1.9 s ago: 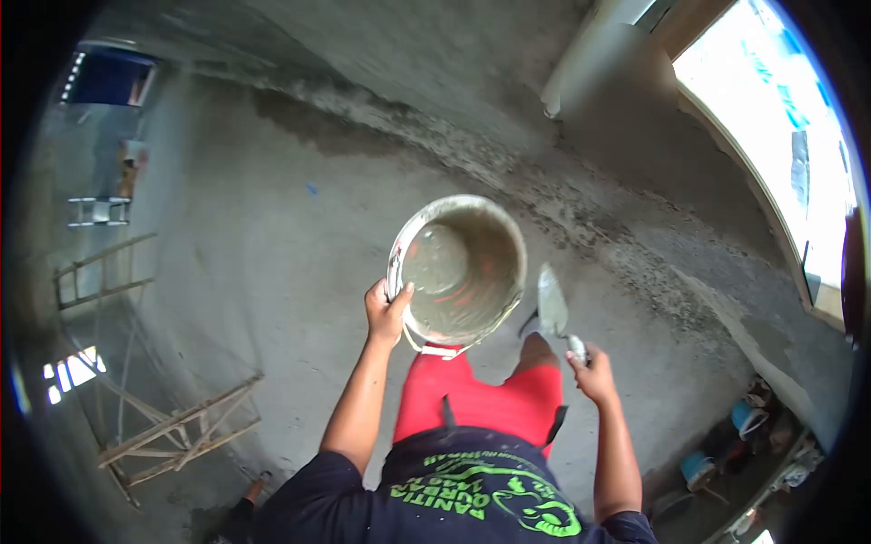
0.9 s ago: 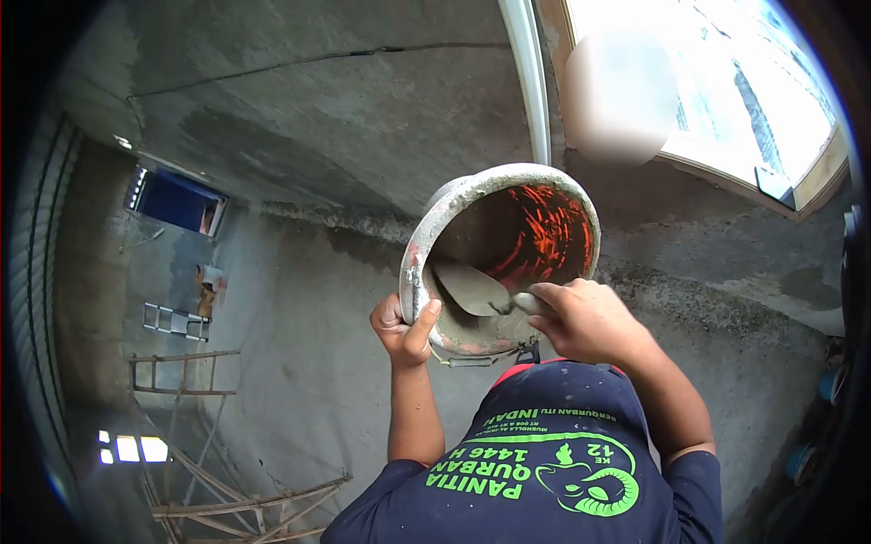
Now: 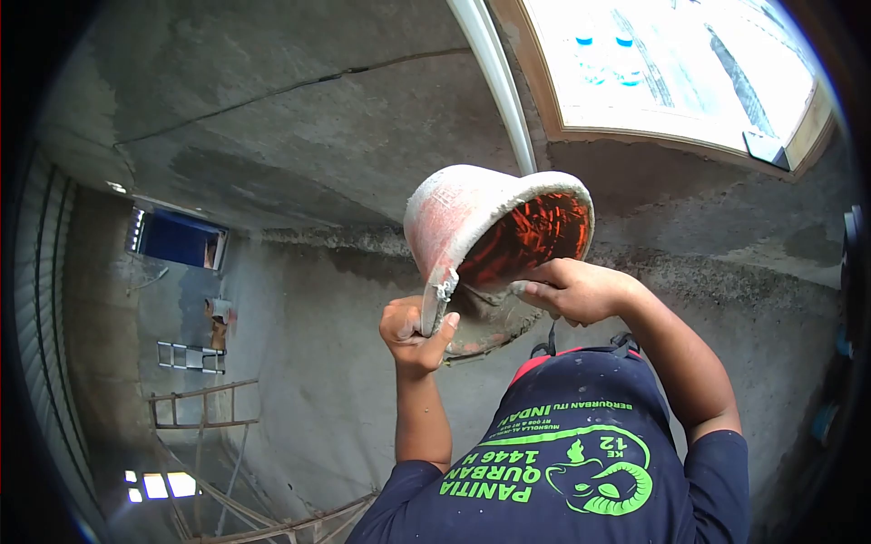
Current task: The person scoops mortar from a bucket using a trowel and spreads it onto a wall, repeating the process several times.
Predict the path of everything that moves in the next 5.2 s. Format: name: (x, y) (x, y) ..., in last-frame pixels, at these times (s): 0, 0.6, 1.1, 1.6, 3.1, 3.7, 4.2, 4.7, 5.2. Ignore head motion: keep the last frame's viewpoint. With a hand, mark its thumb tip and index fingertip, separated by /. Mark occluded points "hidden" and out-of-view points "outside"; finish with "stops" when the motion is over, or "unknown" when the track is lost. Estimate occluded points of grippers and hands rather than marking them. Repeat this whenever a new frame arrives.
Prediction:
mortar-coated orange bucket: (498, 253) (485, 271) (508, 275) (496, 270) (561, 340) (568, 350) (570, 357) (570, 356) (562, 348)
pointed metal trowel: (490, 296) (505, 308) (496, 321) (491, 335) (590, 259) (606, 237) (586, 230) (612, 223) (625, 335)
left hand: (449, 319)/(428, 334) (415, 321)/(396, 345) (439, 323)/(407, 355) (436, 323)/(406, 351) (560, 350)/(556, 357) (569, 365)/(566, 370) (570, 370)/(567, 373) (571, 370)/(569, 372) (549, 357)/(546, 361)
right hand: (528, 286)/(539, 304) (550, 307)/(566, 315) (541, 319)/(562, 330) (550, 330)/(579, 352) (595, 287)/(602, 281) (608, 258)/(614, 251) (596, 245)/(602, 240) (615, 245)/(621, 240) (624, 362)/(636, 356)

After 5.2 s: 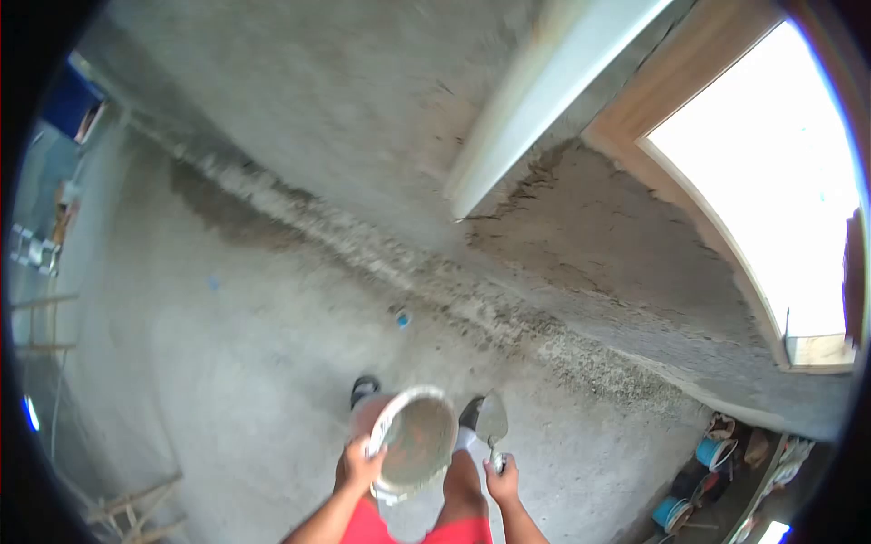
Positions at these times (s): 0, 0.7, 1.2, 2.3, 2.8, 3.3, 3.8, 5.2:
mortar-coated orange bucket: (407, 439) outside outside outside outside outside outside (424, 432)
pointed metal trowel: (493, 427) outside outside outside outside outside outside (495, 285)
left hand: (386, 448)/(380, 451) outside outside unknown
right hand: (483, 461)/(500, 456) outside outside outside outside outside outside (487, 322)/(500, 312)

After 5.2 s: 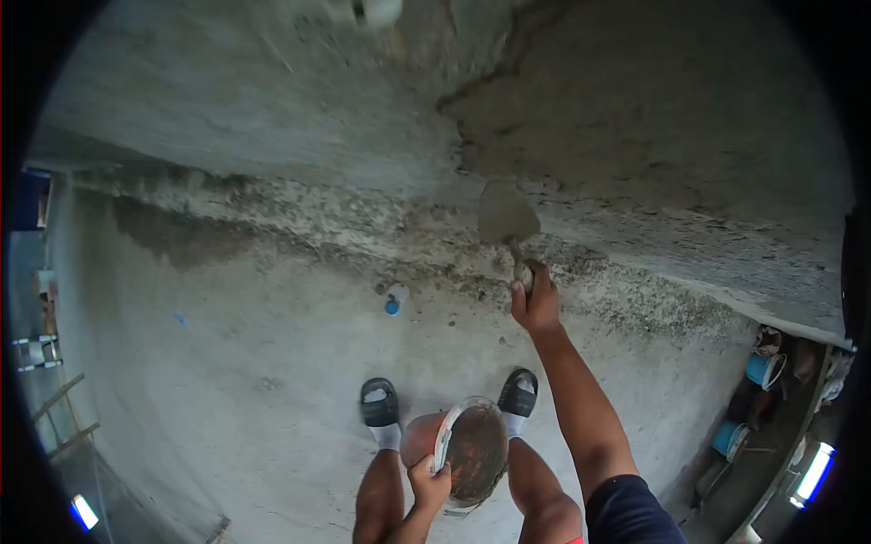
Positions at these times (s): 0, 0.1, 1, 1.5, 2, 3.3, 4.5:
mortar-coated orange bucket: (457, 449) (456, 444) (454, 432) (454, 437) (453, 438) outside hidden
pointed metal trowel: (510, 226) (514, 214) (517, 191) (569, 203) (544, 187) (612, 492) hidden
left hand: (446, 464)/(441, 471) (446, 458)/(438, 467) (448, 460)/(443, 465) (449, 463)/(444, 467) (448, 464)/(443, 469) outside unknown
right hand: (511, 285)/(527, 265) (512, 267)/(527, 248) (523, 239)/(538, 227) (564, 249)/(581, 240) (546, 242)/(564, 232) (615, 522)/(632, 505) unknown

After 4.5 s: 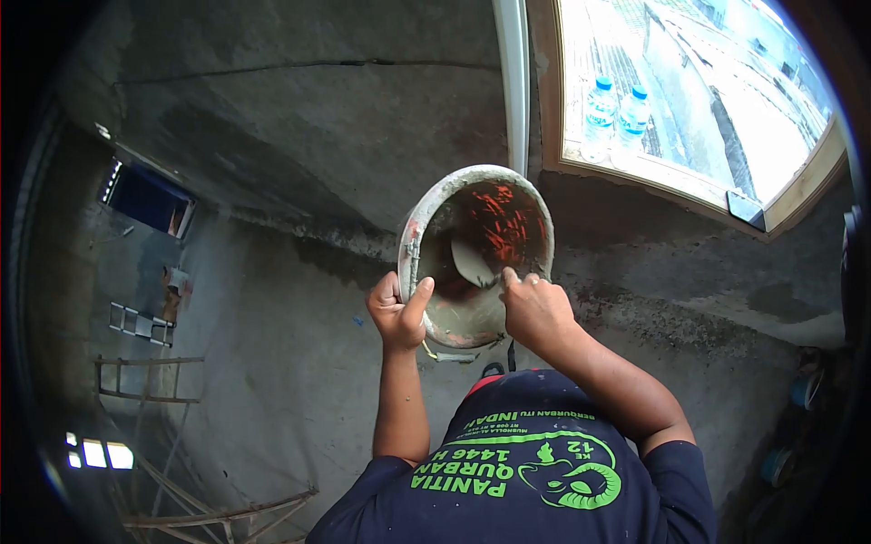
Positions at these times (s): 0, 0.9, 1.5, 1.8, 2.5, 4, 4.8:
mortar-coated orange bucket: (476, 256) (491, 257) (500, 261) (499, 257) (504, 266) (473, 302) (530, 389)
pointed metal trowel: (478, 267) (476, 287) (498, 284) (502, 257) (510, 283) (549, 317) (568, 253)
left hand: (427, 280)/(408, 303) (423, 267)/(402, 278) (439, 258)/(404, 276) (440, 260)/(407, 280) (439, 270)/(405, 289) (444, 310)/(440, 310) (529, 393)/(527, 395)
right hand: (518, 302)/(517, 283) (532, 299)/(525, 283) (545, 305)/(552, 300) (537, 296)/(549, 284) (549, 303)/(557, 298) (574, 355)/(575, 349) (568, 276)/(575, 269)

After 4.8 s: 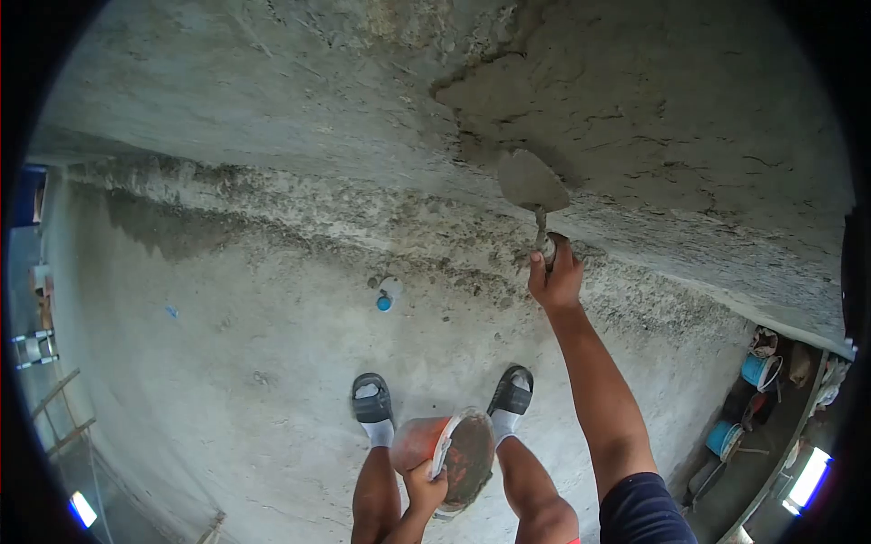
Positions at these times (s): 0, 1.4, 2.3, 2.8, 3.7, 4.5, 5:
mortar-coated orange bucket: (445, 458) (445, 444) (454, 465) outside hidden hidden hidden
pointed metal trowel: (535, 193) (586, 227) (623, 240) (624, 482) hidden hidden hidden
left hand: (445, 467)/(442, 472) (447, 470)/(442, 476) (442, 490)/(434, 498) outside unknown
right hand: (533, 251)/(548, 234) (589, 280)/(606, 268) (619, 296)/(637, 291) (607, 538)/(618, 524) unknown

